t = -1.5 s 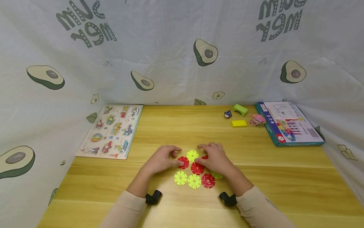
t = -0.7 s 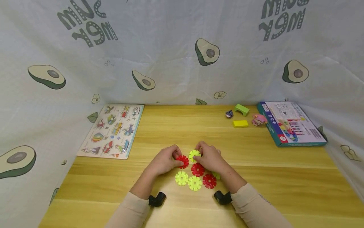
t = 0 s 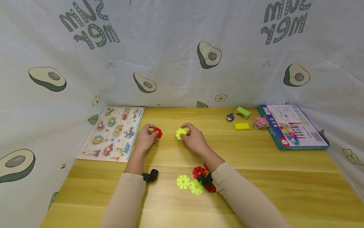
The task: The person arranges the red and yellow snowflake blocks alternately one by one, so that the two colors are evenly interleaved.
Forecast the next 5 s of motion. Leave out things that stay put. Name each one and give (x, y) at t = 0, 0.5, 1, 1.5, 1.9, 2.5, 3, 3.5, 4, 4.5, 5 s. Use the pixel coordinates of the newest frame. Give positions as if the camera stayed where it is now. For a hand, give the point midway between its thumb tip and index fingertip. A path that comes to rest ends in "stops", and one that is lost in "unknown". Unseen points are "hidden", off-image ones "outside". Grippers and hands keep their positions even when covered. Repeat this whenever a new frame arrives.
yellow snowflake block: (181, 134) (173, 133) (169, 132) stops
red snowflake block: (199, 172) (199, 172) (199, 172) (199, 172) (199, 172) (199, 172) (201, 171) (196, 166) (189, 144) (183, 133) (180, 133)
left hand: (164, 130) (163, 133) (163, 132) (171, 133) (178, 133) stops
right hand: (187, 132) (178, 132) (175, 132) (180, 137) (194, 158) (205, 174) (207, 175) (202, 165) (196, 142) (191, 133) (189, 133)

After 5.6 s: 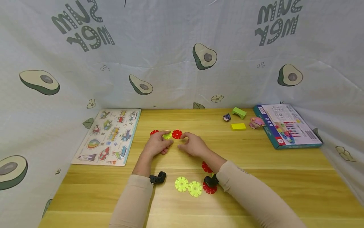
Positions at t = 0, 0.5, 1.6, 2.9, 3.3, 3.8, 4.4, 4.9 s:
yellow snowflake block: (181, 184) (181, 184) (183, 185) (192, 135) stops
left hand: (179, 137) (187, 134) (185, 134) (186, 134) (186, 134) (189, 136) (199, 135) (197, 135)
right hand: (185, 144) (186, 168) (188, 189) (198, 134) (199, 134) (201, 140) (214, 163) (216, 167)

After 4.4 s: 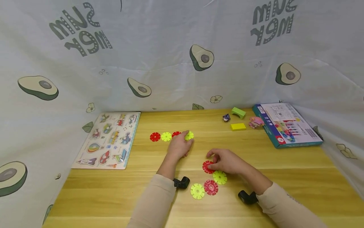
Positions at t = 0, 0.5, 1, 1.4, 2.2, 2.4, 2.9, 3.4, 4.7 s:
red snowflake block: (209, 167) (209, 167) (209, 167) (207, 163) (202, 137) stops
left hand: (198, 136) (197, 136) (197, 136) (197, 137) (197, 137) (197, 137) (197, 136) (199, 137) (207, 137)
right hand: (214, 164) (216, 168) (215, 168) (214, 161) (209, 136) (209, 135) (210, 135) (209, 151) (203, 192)

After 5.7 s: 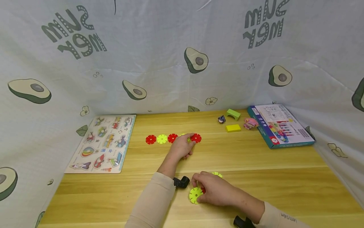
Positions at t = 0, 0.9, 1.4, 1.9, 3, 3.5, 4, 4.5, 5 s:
yellow snowflake block: (196, 195) (202, 159) (207, 140) stops
red snowflake block: (204, 189) (204, 189) (204, 189) (204, 189) (204, 189) (209, 191) (208, 191) (210, 185) (220, 157)
left hand: (202, 138) (202, 139) (202, 138) (203, 139) (216, 142) (216, 138) stops
right hand: (203, 196) (209, 157) (216, 139) (215, 138) (216, 180) (213, 192) (213, 193) (216, 183) (228, 154)

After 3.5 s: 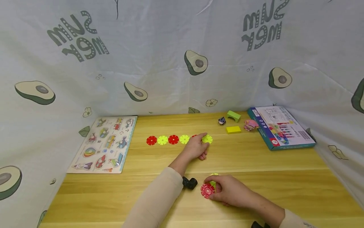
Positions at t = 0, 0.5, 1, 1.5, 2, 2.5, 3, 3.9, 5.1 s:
red snowflake block: (208, 191) (207, 191) (209, 185) (220, 158) (219, 141) stops
yellow snowflake block: (214, 181) (214, 181) (214, 181) (214, 181) (214, 181) (214, 181) (214, 181) (215, 179) (225, 161)
left hand: (216, 139) (215, 139) (215, 140) (215, 140) (215, 139) (215, 139) (217, 141) (228, 139) (227, 139)
right hand: (213, 193) (212, 194) (215, 184) (228, 155) (229, 141) (229, 140) (227, 163) (220, 179) (233, 159)

